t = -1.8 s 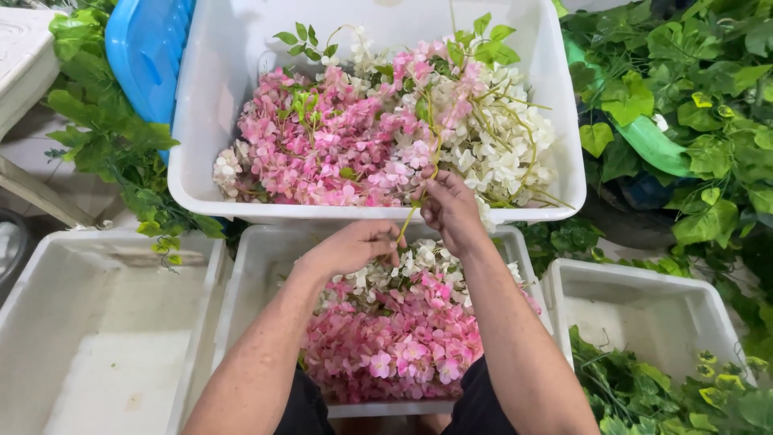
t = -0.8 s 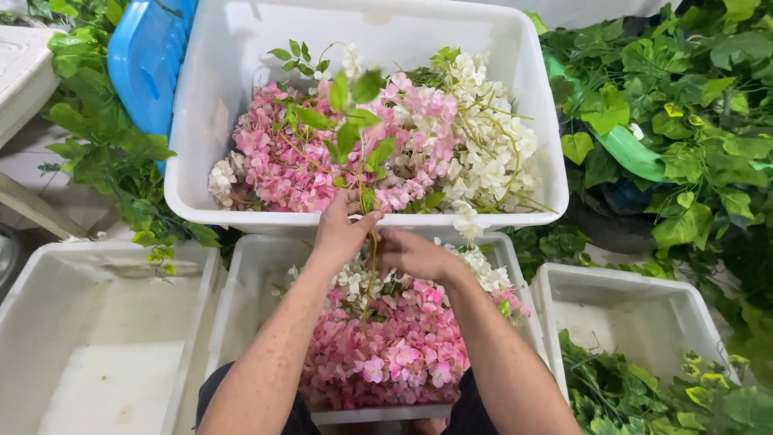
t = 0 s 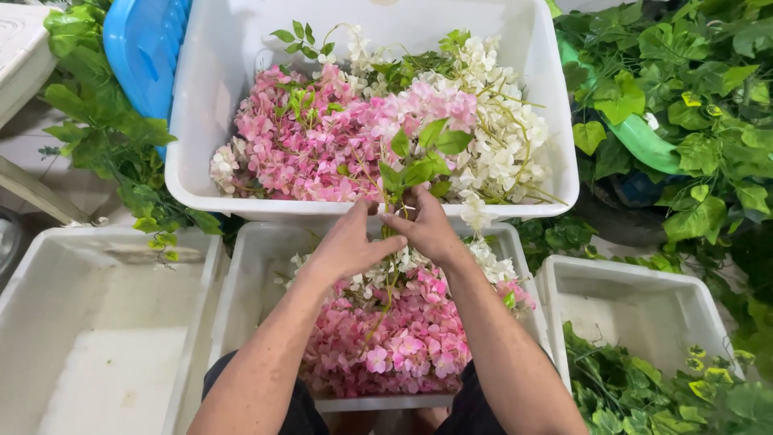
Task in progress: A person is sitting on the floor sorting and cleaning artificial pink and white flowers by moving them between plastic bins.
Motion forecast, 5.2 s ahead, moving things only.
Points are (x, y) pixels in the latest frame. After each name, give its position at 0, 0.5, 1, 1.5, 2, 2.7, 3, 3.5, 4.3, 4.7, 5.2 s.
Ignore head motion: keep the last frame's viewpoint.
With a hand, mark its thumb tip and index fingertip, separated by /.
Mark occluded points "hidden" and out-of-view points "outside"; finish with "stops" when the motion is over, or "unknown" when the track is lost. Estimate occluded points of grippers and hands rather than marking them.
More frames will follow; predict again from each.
pink artificial flower spray with leaves: (419, 143) (392, 146) (399, 180) (368, 178) (380, 186) (423, 191) (446, 195) (446, 196) (410, 211) (415, 237) (421, 262)
left hand: (404, 234)/(373, 208) (356, 193)/(353, 184) (345, 209)/(352, 208) (296, 180)/(305, 181) (324, 183)/(330, 172) (393, 247)/(375, 171) (392, 258)/(387, 216) (383, 247)/(391, 240) (377, 248)/(386, 226) (340, 249)/(343, 233) (357, 267)/(350, 249)
right hand: (388, 217)/(397, 195) (363, 244)/(355, 203) (420, 199)/(430, 163) (389, 239)/(392, 221) (375, 241)/(362, 233) (369, 220)/(368, 210) (398, 210)/(404, 199) (413, 172)/(413, 190) (439, 195)/(425, 173) (477, 217)/(472, 191) (479, 262)/(481, 243)

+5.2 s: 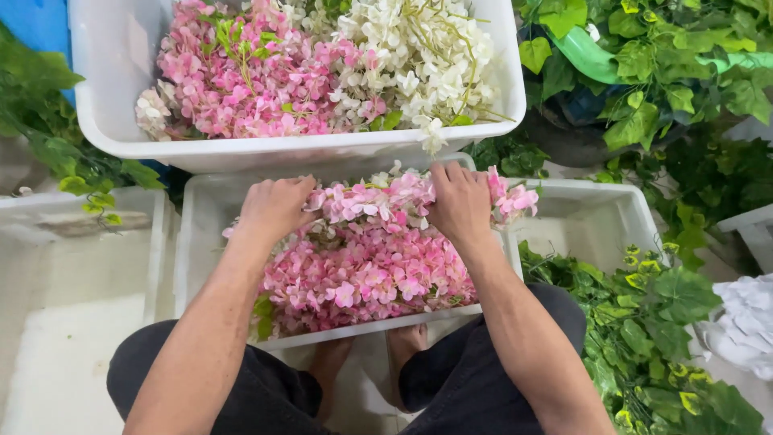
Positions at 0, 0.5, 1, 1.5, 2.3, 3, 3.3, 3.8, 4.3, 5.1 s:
pink artificial flower spray with leaves: (377, 202) (375, 248) (373, 256) (370, 258) (370, 256) hidden hidden hidden hidden hidden
left hand: (312, 213)/(302, 196) (323, 235)/(324, 229) (355, 299)/(336, 240) (351, 295)/(325, 243) (358, 288)/(327, 236) (375, 194)/(367, 153) (368, 140)/(359, 91) (351, 155)/(340, 125) (343, 154)/(333, 131) (352, 154)/(340, 138)
right hand: (435, 196)/(434, 175) (411, 251)/(426, 213) (399, 297)/(413, 235) (395, 293)/(409, 231) (393, 290)/(409, 227) (381, 194)/(390, 156) (380, 141)/(380, 103) (431, 101)/(443, 99) (454, 91)/(448, 68) (394, 92)/(397, 85)

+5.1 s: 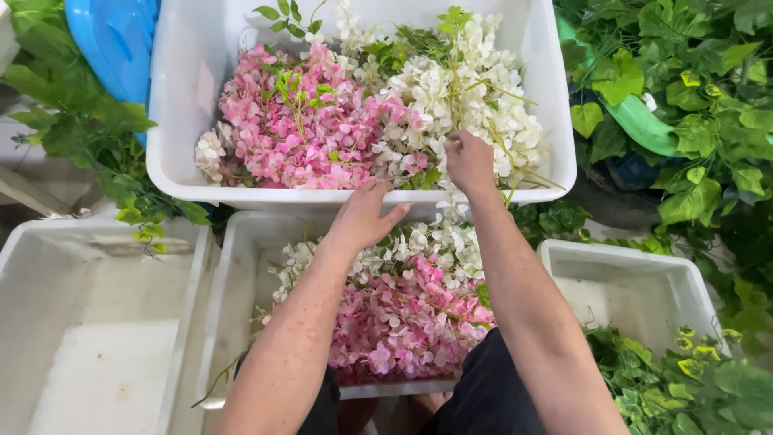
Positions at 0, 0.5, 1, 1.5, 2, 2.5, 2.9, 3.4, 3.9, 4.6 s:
white artificial flower spray with leaves: (444, 91) (450, 87) (415, 99) (453, 101) (450, 90) (368, 83) (379, 93) (430, 146) (390, 154) (370, 143)
left hand: (403, 208)/(391, 189) (396, 204)/(389, 192) (376, 161)/(373, 167) (419, 224)/(427, 222) (415, 212)/(399, 197) (351, 165)/(366, 190) (344, 163)/(346, 199) (382, 239)/(381, 239) (391, 209)/(367, 173) (341, 169)/(343, 179)
right hand: (446, 146)/(450, 139) (477, 149)/(462, 133) (372, 281)/(358, 277) (454, 161)/(434, 159) (415, 197)/(425, 165) (369, 218)/(363, 209) (438, 154)/(443, 141) (471, 160)/(470, 145) (409, 229)/(387, 211) (463, 166)/(461, 179)

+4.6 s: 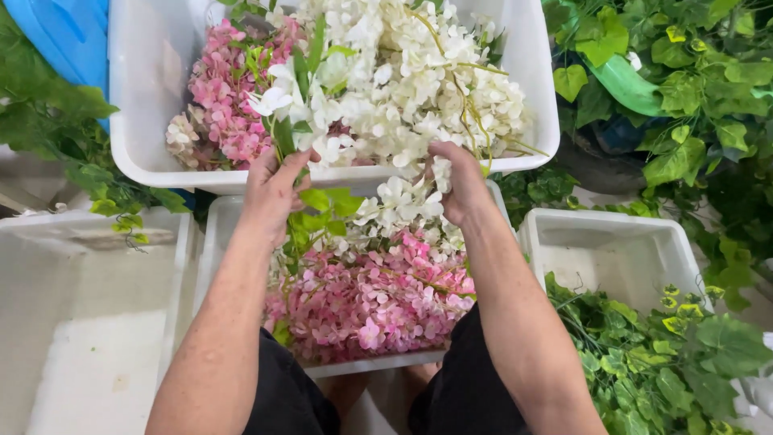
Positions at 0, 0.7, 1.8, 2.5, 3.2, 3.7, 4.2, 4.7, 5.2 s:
white artificial flower spray with leaves: (332, 121) (309, 127) (318, 179) (363, 198) (411, 193) (410, 204) (400, 223) (325, 177) (306, 165)
cream-white artificial flower spray: (435, 73) (451, 86) (421, 82) (421, 82) (421, 82) (422, 78) (415, 92) (422, 95) (471, 54)
left hand: (304, 150)/(308, 160) (286, 153)/(303, 169) (283, 178)/(302, 176) (360, 228)/(356, 201) (396, 259)/(390, 228) (389, 247)/(385, 209) (341, 232)/(354, 220) (281, 173)/(267, 166) (252, 163)/(233, 164)
right hand: (432, 138)/(432, 153) (456, 158)/(454, 154) (365, 236)/(381, 234) (389, 179)/(379, 182) (458, 118)/(439, 127) (472, 122)/(480, 111) (468, 127)/(469, 100) (472, 162)/(464, 149) (548, 114)/(540, 120)

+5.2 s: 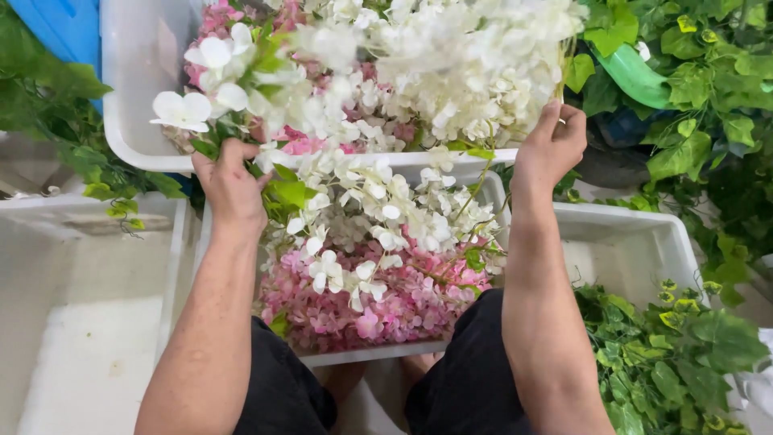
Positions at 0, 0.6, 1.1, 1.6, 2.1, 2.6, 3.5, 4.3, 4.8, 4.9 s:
white artificial flower spray with leaves: (308, 151) (304, 152) (307, 153) (312, 151) (361, 186) (373, 168) (340, 169) (327, 170) (322, 179) (325, 182)
cream-white artificial flower spray: (483, 36) (466, 32) (455, 31) (393, 50) (393, 50) hidden hidden hidden hidden hidden
left hand: (252, 149)/(232, 149) (253, 153)/(239, 136) (264, 158)/(266, 155) (263, 157)/(267, 157) (316, 181)/(321, 201) (297, 168)/(298, 148) (330, 168)/(319, 153) (307, 196)/(312, 180) (308, 174)/(304, 160) (311, 173)/(308, 157)
right hand: (562, 103)/(553, 109) (469, 139)/(479, 77) (471, 125)/(457, 77) (467, 129)/(464, 89) (351, 206)/(345, 178) (426, 145)/(422, 137) (390, 155)/(391, 140) (396, 136)/(399, 132) (376, 244)/(371, 245) (382, 258)/(381, 258)

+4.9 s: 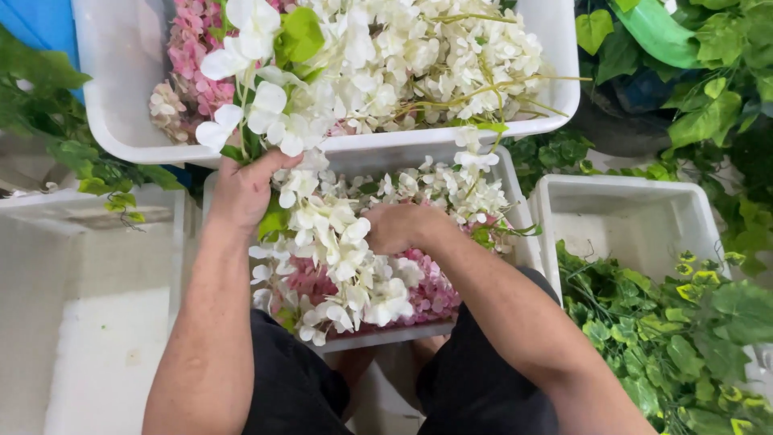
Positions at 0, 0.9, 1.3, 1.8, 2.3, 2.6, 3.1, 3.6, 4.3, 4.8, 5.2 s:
white artificial flower spray with leaves: (314, 169) (381, 159) (452, 194) (440, 145) (396, 123) (403, 128) (391, 114) (385, 112) (371, 116) (399, 89) (411, 104)
left hand: (297, 160)/(294, 144) (369, 202)/(330, 136) (356, 272)/(369, 210) (334, 157)/(342, 140) (331, 149)/(309, 113) (341, 206)/(312, 119) (304, 152)/(289, 111) (332, 163)/(297, 116) (323, 152)/(302, 129) (323, 155)/(323, 154) (341, 174)/(341, 162)
right hand: (377, 246)/(377, 246) (400, 159)/(387, 156) (452, 126)/(451, 123) (514, 92)/(517, 107) (407, 218)/(420, 179) (462, 125)/(460, 137) (444, 158)/(484, 126) (322, 204)/(348, 172) (399, 140)/(391, 154) (370, 151)/(365, 118) (387, 148)/(390, 143)

